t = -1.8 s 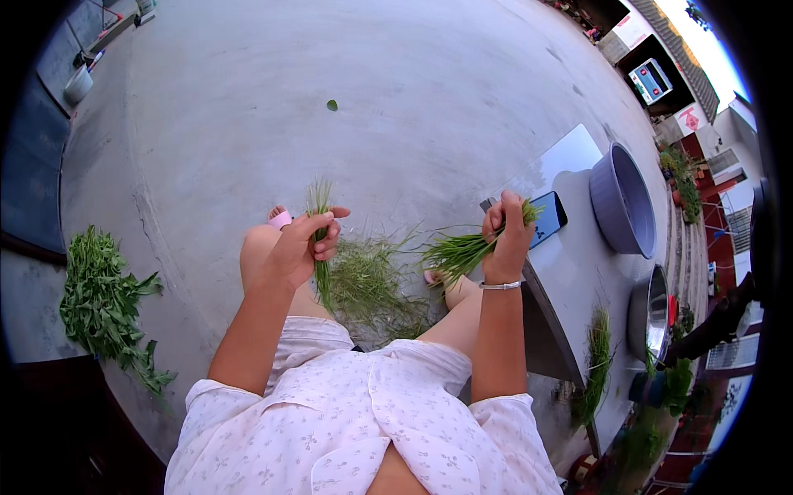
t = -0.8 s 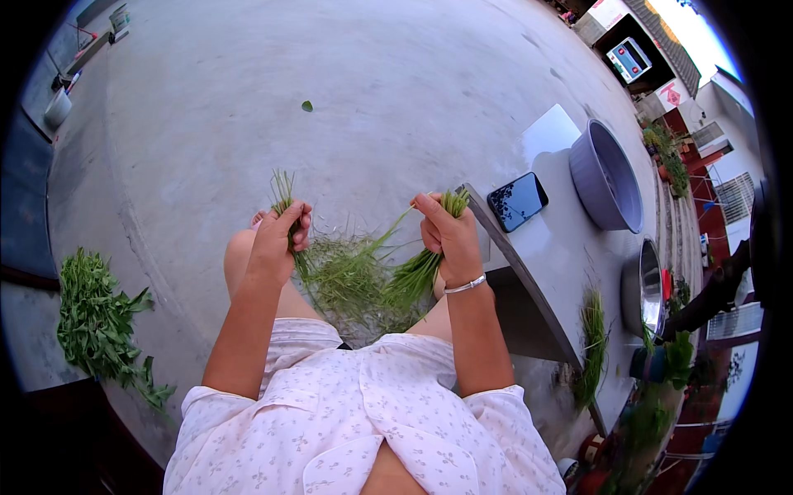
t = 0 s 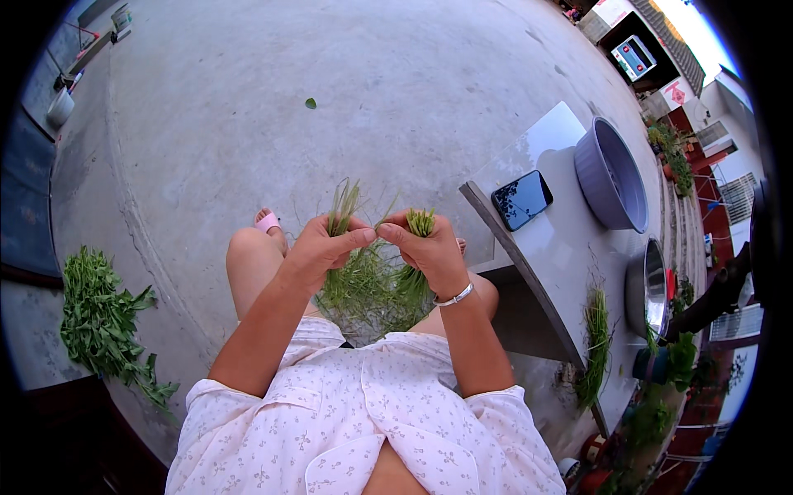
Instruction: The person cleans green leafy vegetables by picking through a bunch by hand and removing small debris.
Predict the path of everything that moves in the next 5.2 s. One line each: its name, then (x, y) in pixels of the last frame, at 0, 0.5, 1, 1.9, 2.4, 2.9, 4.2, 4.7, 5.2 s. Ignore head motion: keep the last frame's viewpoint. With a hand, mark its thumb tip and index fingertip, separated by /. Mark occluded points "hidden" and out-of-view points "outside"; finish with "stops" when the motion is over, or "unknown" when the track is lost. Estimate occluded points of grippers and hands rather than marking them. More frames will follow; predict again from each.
thin wispy bunch of green chives: (337, 228) (324, 227) (325, 228) (335, 241) (337, 241) (292, 225) (345, 243) (344, 246) (300, 232)
thick bundle of green chives: (418, 252) (445, 248) (419, 243) (416, 252) (404, 245) (431, 250) (420, 248) (404, 248) (415, 250)
left hand: (370, 229)/(368, 231) (357, 232)/(353, 233) (353, 228)/(355, 235) (334, 230)/(363, 231) (346, 214)/(363, 226) (304, 193)/(303, 203) (352, 230)/(378, 227) (356, 220)/(366, 232) (306, 194)/(318, 202)
right hand: (385, 224)/(384, 225) (442, 190)/(441, 192) (395, 201)/(392, 201) (388, 210)/(402, 223) (379, 205)/(376, 208) (419, 193)/(417, 202) (409, 196)/(421, 217) (374, 215)/(371, 223) (391, 208)/(393, 214)

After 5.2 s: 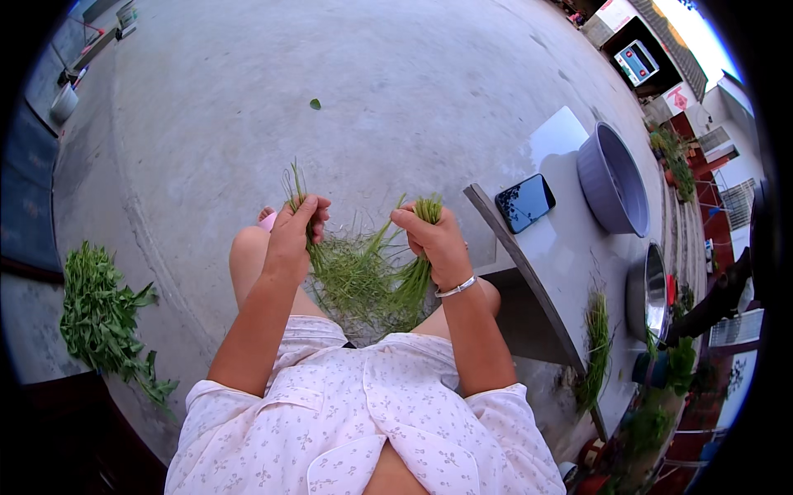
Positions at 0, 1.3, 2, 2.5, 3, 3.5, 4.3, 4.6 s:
thin wispy bunch of green chives: (306, 231) (329, 234) (337, 234) (337, 233) (336, 231) (337, 236) (332, 242) (342, 244)
thick bundle of green chives: (420, 251) (439, 242) (408, 256) (416, 253) (417, 258) (435, 248) (431, 248) (422, 250)
left hand: (312, 193)/(324, 202) (353, 238)/(353, 242) (362, 236)/(358, 240) (360, 237)/(357, 241) (360, 237)/(357, 239) (360, 246)/(355, 249) (356, 228)/(363, 231) (343, 229)/(372, 237)
right hand: (397, 209)/(399, 215) (411, 205)/(419, 220) (379, 226)/(378, 233) (392, 216)/(388, 229) (383, 227)/(382, 231) (430, 190)/(428, 193) (420, 193)/(418, 206) (401, 207)/(417, 223)

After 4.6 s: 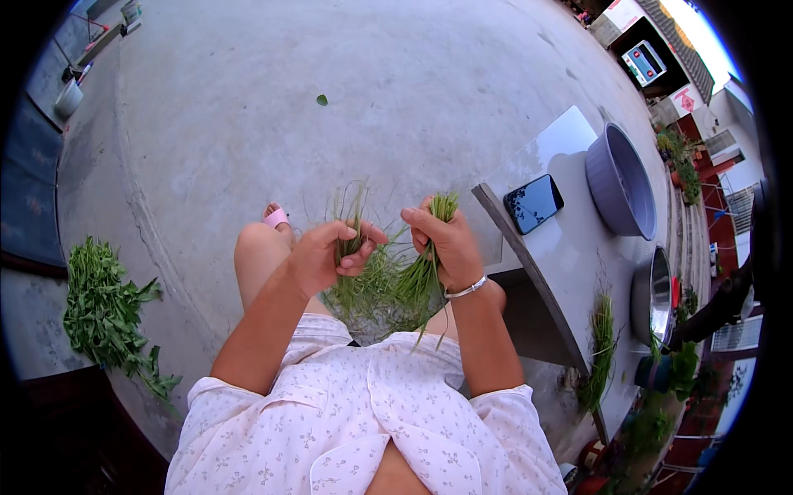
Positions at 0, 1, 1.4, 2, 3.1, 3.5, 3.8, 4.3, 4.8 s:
thin wispy bunch of green chives: (349, 243) (340, 249) (300, 223) (345, 228) (340, 229) (339, 230) (337, 234) (331, 237) (330, 234)
thick bundle of green chives: (430, 250) (416, 250) (444, 259) (424, 259) (445, 253) (418, 263) (438, 259) (454, 247) (433, 237)
left hand: (350, 227)/(380, 235) (349, 203)/(362, 213) (307, 183)/(322, 191) (381, 234)/(376, 231) (371, 234)/(364, 237) (374, 236)/(367, 239) (372, 241)/(364, 243) (362, 244)/(355, 247) (355, 236)/(350, 244)
right hand: (409, 205)/(426, 222) (391, 214)/(393, 216) (423, 212)/(424, 217) (395, 225)/(394, 224) (415, 218)/(419, 222) (385, 231)/(386, 235) (421, 207)/(420, 212) (429, 214)/(436, 210) (405, 216)/(406, 208)

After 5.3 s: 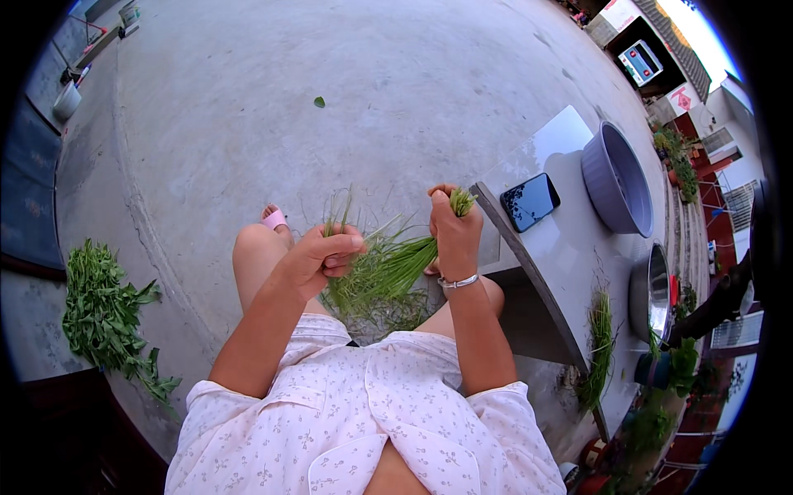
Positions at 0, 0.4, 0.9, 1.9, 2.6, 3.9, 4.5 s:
thin wispy bunch of green chives: (335, 230) (343, 228) (313, 240) (341, 252) (344, 226) stops
thick bundle of green chives: (428, 246) (414, 254) (463, 238) (423, 251) (426, 257) (427, 255) (424, 238)
left hand: (360, 236)/(355, 240) (370, 226)/(370, 239) (337, 233)/(336, 239) (361, 221)/(375, 232) (380, 225)/(382, 228) (378, 230)/(374, 234) (370, 225)/(355, 235)
right hand: (428, 193)/(422, 197) (397, 201)/(390, 208) (485, 172)/(473, 182) (402, 203)/(401, 206) (403, 211)/(401, 216) (398, 221)/(393, 221) (407, 216)/(411, 207)

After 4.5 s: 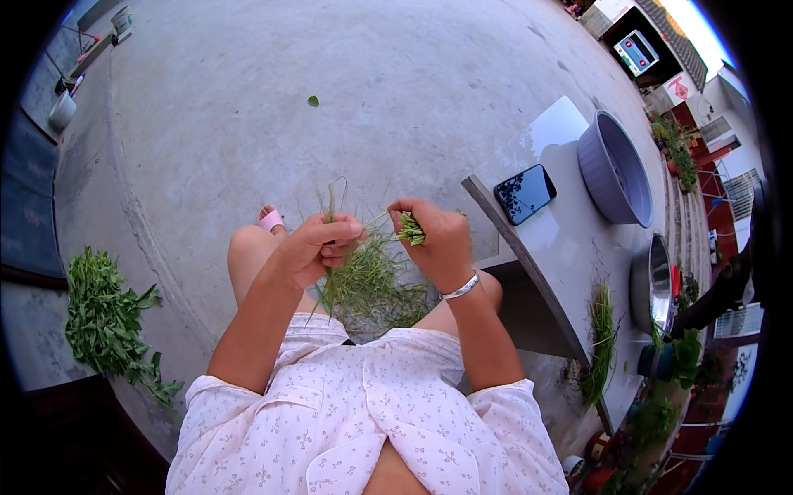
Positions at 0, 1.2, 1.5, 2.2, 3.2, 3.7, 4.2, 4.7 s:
thin wispy bunch of green chives: (330, 225) (311, 244) (322, 260) (299, 252) (333, 237) (322, 229) (327, 232) (336, 225)
thick bundle of green chives: (414, 234) (443, 258) (424, 274) (391, 255) (410, 251) (405, 240) (408, 250) (392, 254)
left hand: (359, 223)/(345, 234) (338, 226)/(344, 231) (327, 250)/(353, 249) (302, 227)/(328, 226) (364, 237)/(358, 243) (351, 235)/(345, 241) (358, 236)/(355, 240) (346, 242)/(367, 224)
right hand: (396, 213)/(400, 203) (445, 187)/(439, 198) (429, 213)/(431, 227) (362, 205)/(362, 208) (398, 194)/(392, 195) (384, 238)/(378, 224) (380, 212)/(378, 220) (369, 213)/(378, 219)

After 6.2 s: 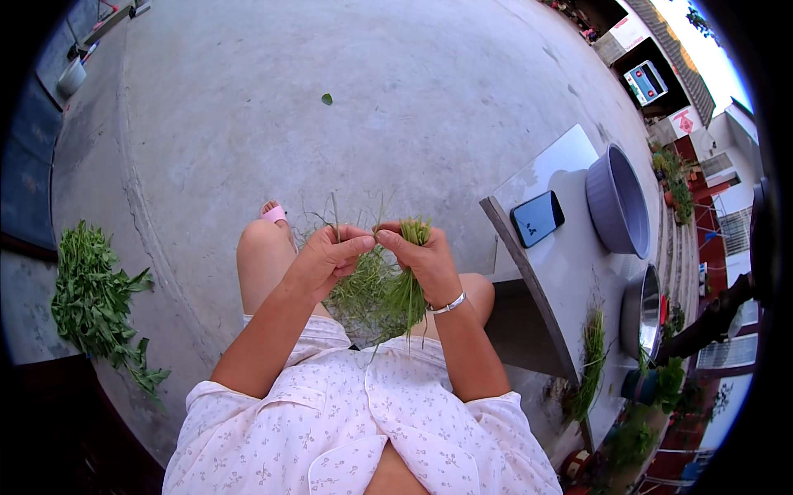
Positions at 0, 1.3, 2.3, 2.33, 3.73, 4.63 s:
thin wispy bunch of green chives: (337, 236) (336, 244) (337, 234) (337, 234) (350, 254) (341, 227)
thick bundle of green chives: (409, 271) (409, 274) (421, 249) (421, 249) (408, 254) (424, 251)
left hand: (370, 236)/(366, 239) (370, 250)/(365, 249) (363, 244)/(353, 249) (363, 244)/(352, 249) (357, 242)/(341, 256) (369, 227)/(354, 238)
right hand: (384, 229)/(381, 232) (385, 231)/(381, 230) (396, 231)/(399, 216) (398, 232)/(401, 216) (385, 237)/(390, 223) (401, 219)/(404, 215)

